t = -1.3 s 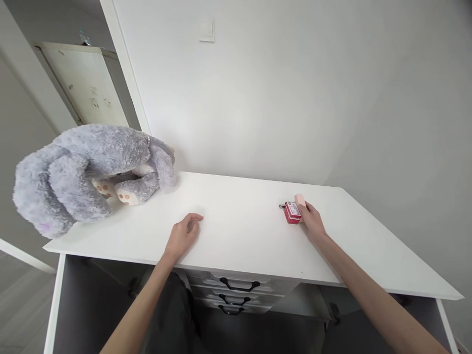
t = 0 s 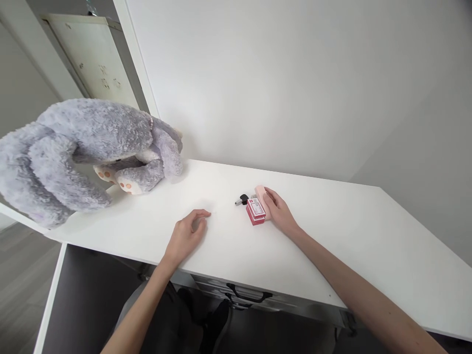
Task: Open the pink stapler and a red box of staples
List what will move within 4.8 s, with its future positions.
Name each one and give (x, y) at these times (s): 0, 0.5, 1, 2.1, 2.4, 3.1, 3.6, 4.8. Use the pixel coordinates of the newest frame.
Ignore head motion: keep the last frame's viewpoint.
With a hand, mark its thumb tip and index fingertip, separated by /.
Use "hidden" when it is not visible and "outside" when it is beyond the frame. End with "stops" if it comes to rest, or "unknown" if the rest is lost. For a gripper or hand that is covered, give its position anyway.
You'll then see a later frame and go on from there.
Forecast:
red staple box: (255, 215) (256, 214) (255, 211) (253, 211) (239, 207) (199, 196) (198, 194) (190, 190)
red staple box: (256, 207) (256, 207) (256, 207) (255, 208) (238, 202) (200, 191) (205, 190) (211, 190)
red staple box: (255, 221) (256, 220) (255, 217) (253, 216) (241, 211) (198, 199) (197, 199) (201, 196)
left hand: (204, 221)/(209, 215) (214, 220)/(220, 217) (256, 220)/(246, 197) (254, 220)/(248, 196) (240, 215)/(227, 192) (208, 202)/(185, 186) (208, 200)/(185, 185) (196, 191)/(177, 186)

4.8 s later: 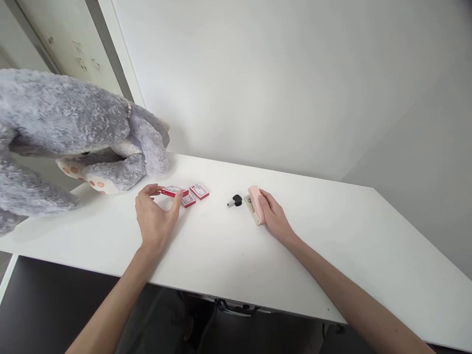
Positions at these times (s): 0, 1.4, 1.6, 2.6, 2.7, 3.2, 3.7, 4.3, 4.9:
red staple box: (173, 192) (168, 198) stops
left hand: (181, 193)/(159, 186) (176, 200)/(162, 190) (179, 201)/(170, 190) (175, 204)/(162, 189) (175, 204)/(162, 189) (176, 204)/(163, 188) (204, 211)/(208, 195) (220, 216)/(231, 203) (235, 203)/(243, 191)

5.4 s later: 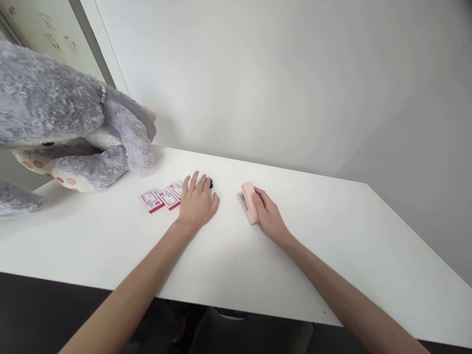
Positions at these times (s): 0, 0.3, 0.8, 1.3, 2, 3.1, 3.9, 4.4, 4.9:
black-headed key: (209, 183) (203, 181) (200, 185) (195, 190) stops
left hand: (215, 193)/(215, 178) (213, 195)/(216, 181) (218, 196)/(223, 189) (232, 205)/(233, 201) (239, 213)/(219, 217) (243, 220)/(235, 213) (230, 215)/(235, 218) (228, 215)/(232, 211) (226, 208)/(227, 203)

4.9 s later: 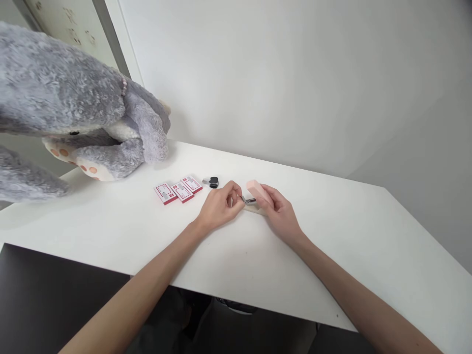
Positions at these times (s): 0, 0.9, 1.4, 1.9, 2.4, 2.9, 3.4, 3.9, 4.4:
pink stapler: (257, 197) (250, 192) (248, 191) (243, 190) (219, 171) (222, 174) stops
red staple box: (165, 193) (165, 193) (165, 193) (165, 193) (165, 193) (167, 196) (168, 200) (220, 219) (249, 219)
strip of silver staples: hidden hidden (255, 198) (267, 188) (265, 189) (267, 190) (266, 195) (251, 223) (254, 219)
left hand: (238, 203)/(239, 198) (245, 209)/(247, 206) (239, 197)/(245, 195) (251, 211)/(254, 202) (226, 191)/(233, 184) (201, 191)/(191, 174) (177, 206)/(164, 191) (221, 234)/(212, 204) (237, 217)/(233, 197)
right hand: (259, 197)/(257, 187) (250, 212)/(248, 206) (258, 201)/(254, 201) (271, 190)/(267, 192) (269, 191)/(264, 192) (273, 191)/(266, 194) (273, 193)/(266, 196) (256, 226)/(251, 230) (257, 221)/(254, 226)

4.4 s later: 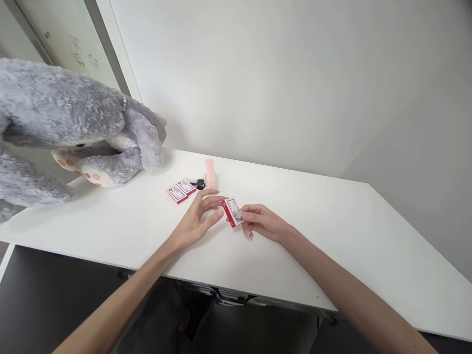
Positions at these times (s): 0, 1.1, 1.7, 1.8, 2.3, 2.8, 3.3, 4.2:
red staple box: (232, 212) (221, 212) (222, 203) (221, 203) (221, 206) (221, 206) (227, 210) (229, 217)
strip of silver staples: (239, 214) (240, 208) (237, 204) (237, 204) (237, 209) (239, 207) hidden hidden
left hand: (223, 212)/(220, 195) (224, 210)/(217, 203) (225, 211)/(212, 210) (224, 209)/(210, 211) (225, 211)/(221, 195) (224, 210)/(221, 196) (227, 216)/(228, 206) (234, 228)/(225, 220)
right hand: (241, 215)/(239, 220) (242, 209)/(239, 214) (239, 207)/(238, 208) (241, 205)/(239, 206) (238, 209)/(241, 213) (243, 200)/(243, 200) (246, 199)/(241, 202) (246, 200)/(242, 206)

